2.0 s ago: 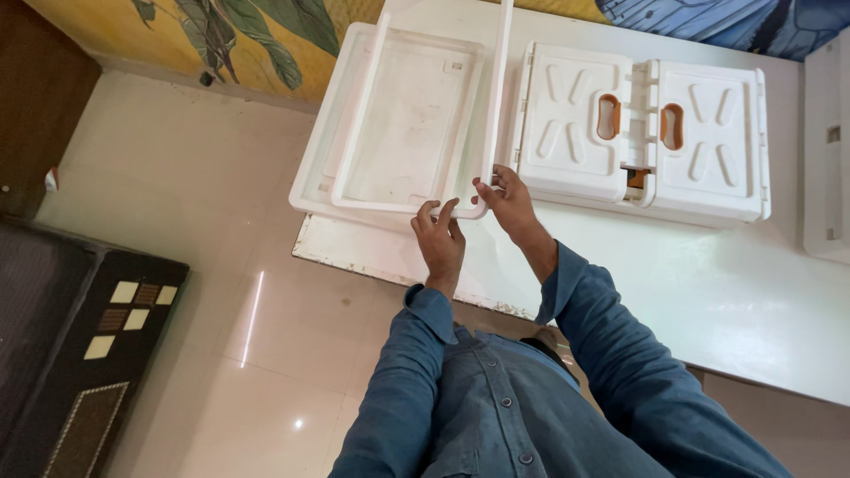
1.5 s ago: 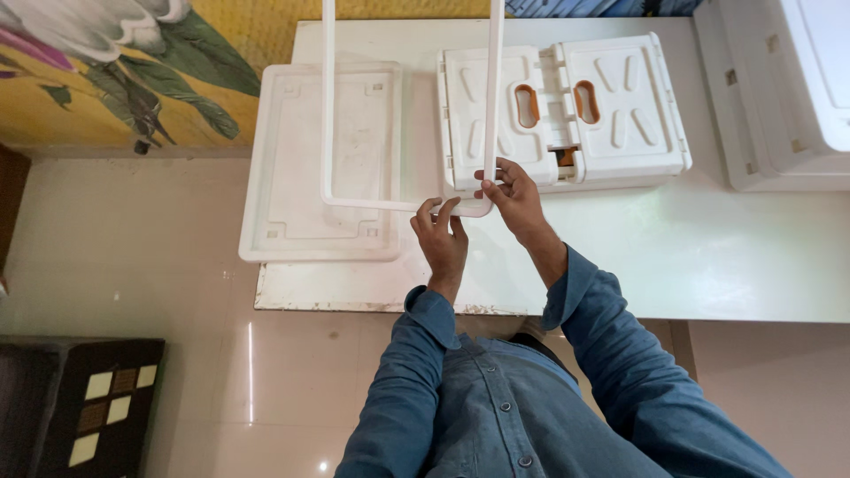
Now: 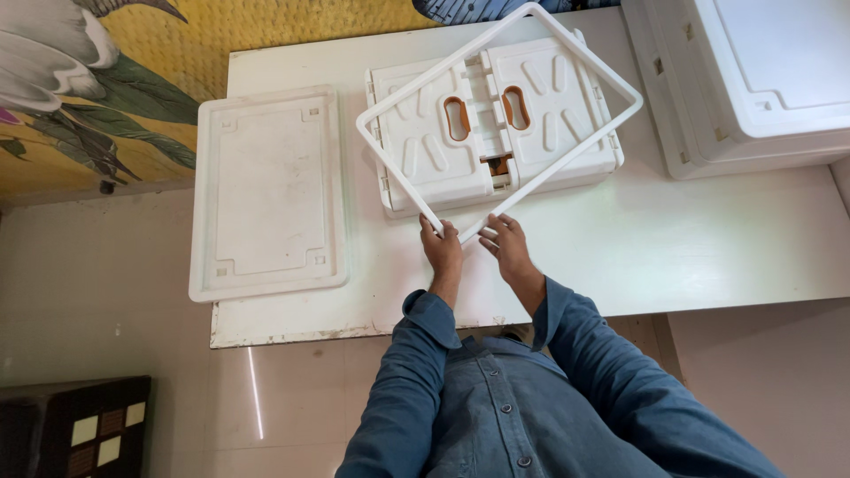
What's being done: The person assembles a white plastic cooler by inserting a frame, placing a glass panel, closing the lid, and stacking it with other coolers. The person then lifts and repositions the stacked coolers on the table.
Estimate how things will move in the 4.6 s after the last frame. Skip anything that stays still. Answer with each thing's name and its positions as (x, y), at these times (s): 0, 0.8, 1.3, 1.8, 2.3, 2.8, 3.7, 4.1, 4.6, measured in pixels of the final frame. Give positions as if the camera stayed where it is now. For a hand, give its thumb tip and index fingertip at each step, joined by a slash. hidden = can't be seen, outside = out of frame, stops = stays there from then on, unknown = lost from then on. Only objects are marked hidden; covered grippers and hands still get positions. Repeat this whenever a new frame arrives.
left hand: (446, 222)/(422, 209) (405, 214)/(388, 206) (399, 192)/(387, 183) (395, 188)/(380, 177) (399, 190)/(383, 179) (410, 195)/(390, 182) (326, 253)/(314, 245) (317, 267)/(302, 260) (301, 278)/(276, 305)
right hand: (494, 218)/(496, 216) (513, 194)/(513, 202) (508, 195)/(507, 206) (507, 182)/(506, 198) (512, 180)/(506, 196) (515, 185)/(510, 198) (353, 230)/(366, 233) (339, 236)/(357, 231) (329, 228)/(349, 221)

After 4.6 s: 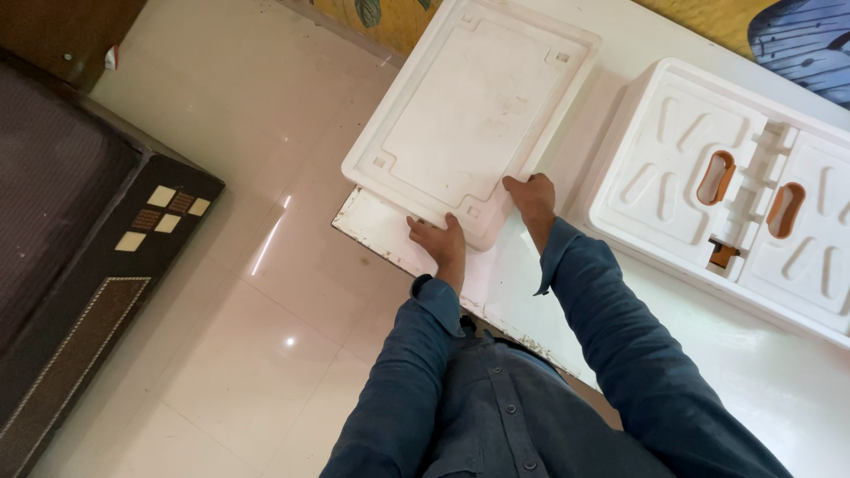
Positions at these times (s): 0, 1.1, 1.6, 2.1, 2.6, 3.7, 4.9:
white plastic cooler lid: (471, 113) (667, 87) (810, 173) (810, 224) (811, 218) (790, 178) (776, 168)
left hand: (450, 212)/(407, 218) (545, 198)/(514, 173) (618, 211)/(597, 169) (631, 226)/(616, 184) (631, 208)/(620, 168) (623, 172)/(615, 135) (620, 173)/(595, 150)
right hand: (505, 182)/(523, 186) (631, 189)/(651, 182) (709, 253)/(727, 248) (710, 281)/(715, 282) (695, 271)/(686, 277) (671, 234)/(662, 244) (660, 227)/(664, 251)

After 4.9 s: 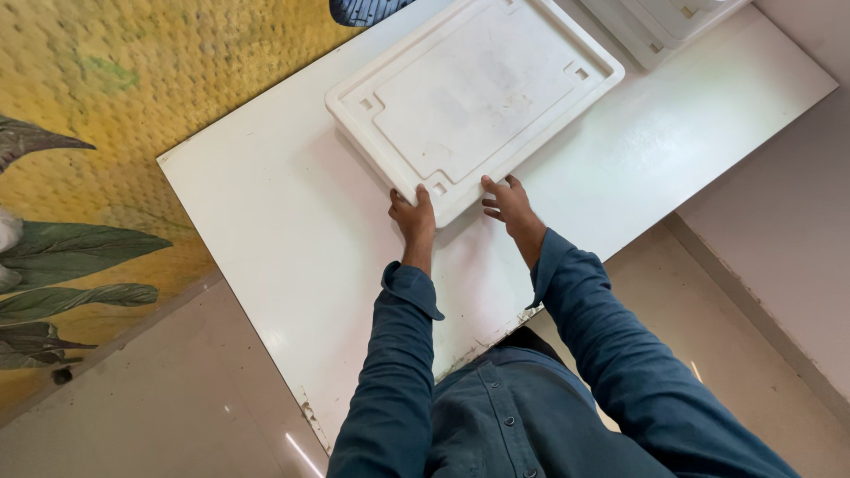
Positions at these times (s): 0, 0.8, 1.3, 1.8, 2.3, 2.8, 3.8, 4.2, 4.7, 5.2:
white plastic cooler lid: (475, 90) (487, 92) (500, 91) (503, 92) (502, 91) (498, 94) (499, 95) stops
left hand: (421, 187)/(392, 192) (429, 205)/(390, 187) (442, 208)/(404, 192) (442, 207)/(404, 190) (421, 189)/(394, 190) (421, 191)/(403, 199) (423, 195)/(406, 201) (423, 193)/(405, 201) (435, 208)/(391, 179) (428, 201)/(387, 173)
right hand: (484, 179)/(507, 178) (477, 156)/(482, 125) (457, 174)/(450, 149) (459, 172)/(454, 144) (458, 173)/(456, 144) (421, 141)/(417, 114) (344, 126)/(345, 111) (346, 120)/(343, 107) (361, 119)/(345, 99) (416, 143)/(403, 121)

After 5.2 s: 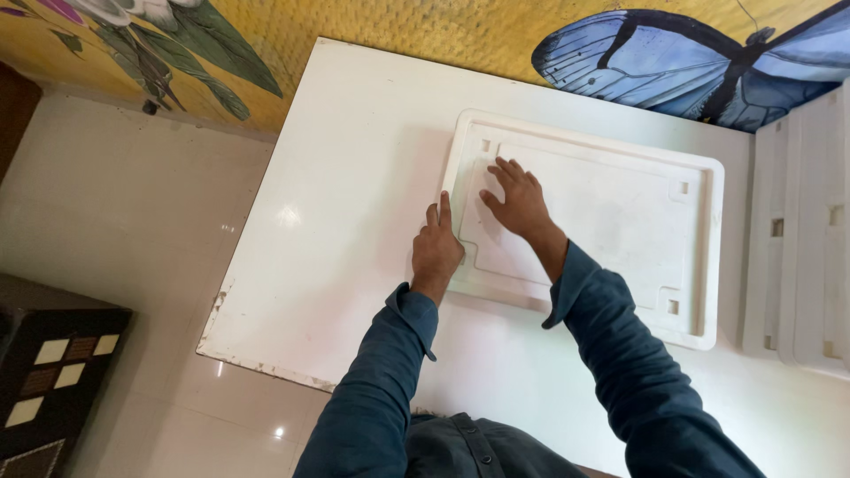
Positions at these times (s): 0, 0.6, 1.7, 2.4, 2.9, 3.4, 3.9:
white plastic cooler lid: (584, 226) (581, 226) (570, 232) (574, 228) (569, 224) (580, 231) (610, 222)
white folded cooler body with orange handles: hidden hidden (565, 242) (567, 239) (562, 234) (572, 241) (605, 235)
left hand: (448, 241)/(441, 193) (451, 225)/(430, 223) (464, 289)/(436, 300) (508, 289)/(496, 291) (505, 283)/(484, 285) (506, 294)/(500, 282) (538, 312)/(514, 294)
right hand: (484, 194)/(492, 169) (465, 296)/(482, 257) (591, 321)/(596, 332) (638, 309)/(610, 296) (623, 304)/(608, 294) (631, 313)/(621, 299) (669, 335)/(655, 318)

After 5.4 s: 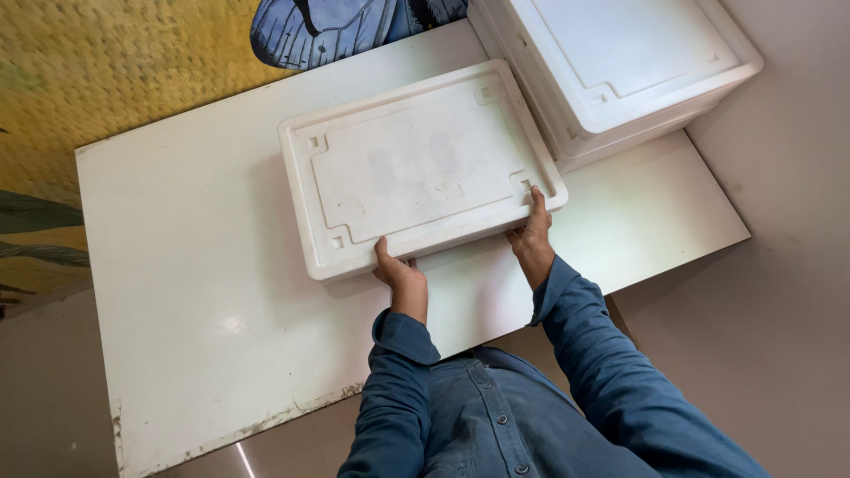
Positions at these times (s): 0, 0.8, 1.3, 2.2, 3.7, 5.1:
white plastic cooler lid: (418, 166) (424, 164) (413, 169) (389, 175) (384, 164) (653, 84)
white folded cooler body with orange handles: (418, 177) (423, 175) (412, 180) (389, 186) (384, 173) hidden
left hand: (385, 239)/(381, 255) (454, 214)/(431, 238) (477, 216)/(449, 234) (451, 227)/(424, 245) (427, 238)/(423, 232) (631, 175)/(604, 166)
right hand: (533, 189)/(539, 204) (553, 188)/(537, 202) (565, 191)/(551, 194) (508, 211)/(508, 215) (499, 189)/(496, 178) (745, 181)/(734, 175)

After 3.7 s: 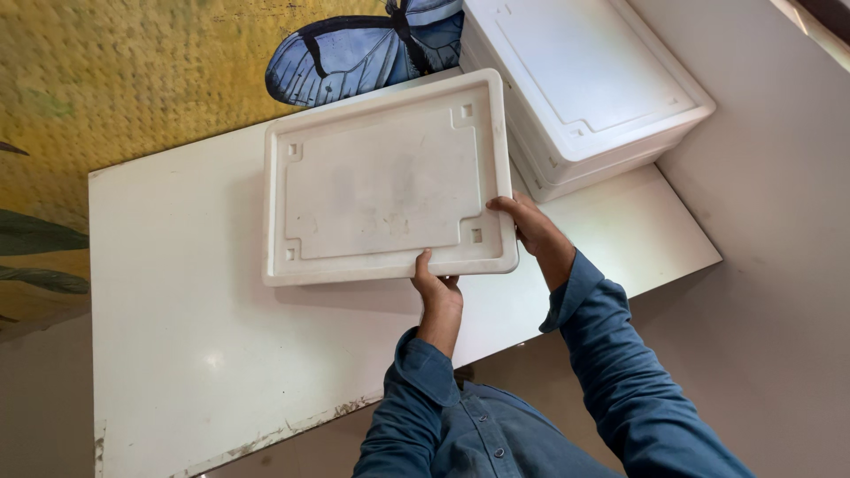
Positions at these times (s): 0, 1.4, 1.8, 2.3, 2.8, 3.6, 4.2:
white plastic cooler lid: (388, 182) (628, 115) (640, 101) (646, 88) (637, 68) (653, 68) (642, 52)
white folded cooler body with orange handles: (388, 190) hidden (633, 111) (638, 99) (630, 80) (645, 79) (635, 64)
left hand: (427, 251)/(422, 247) (613, 193)/(589, 187) (621, 170)/(575, 169) (613, 143)/(573, 152) (606, 125)/(563, 132) (602, 119)/(570, 116) (600, 101)/(563, 110)
right hand: (494, 205)/(491, 197) (713, 198)/(704, 195) (709, 198)/(688, 200) (706, 170)/(683, 173) (693, 151)/(699, 150) (677, 167)/(708, 166) (682, 136)/(711, 146)

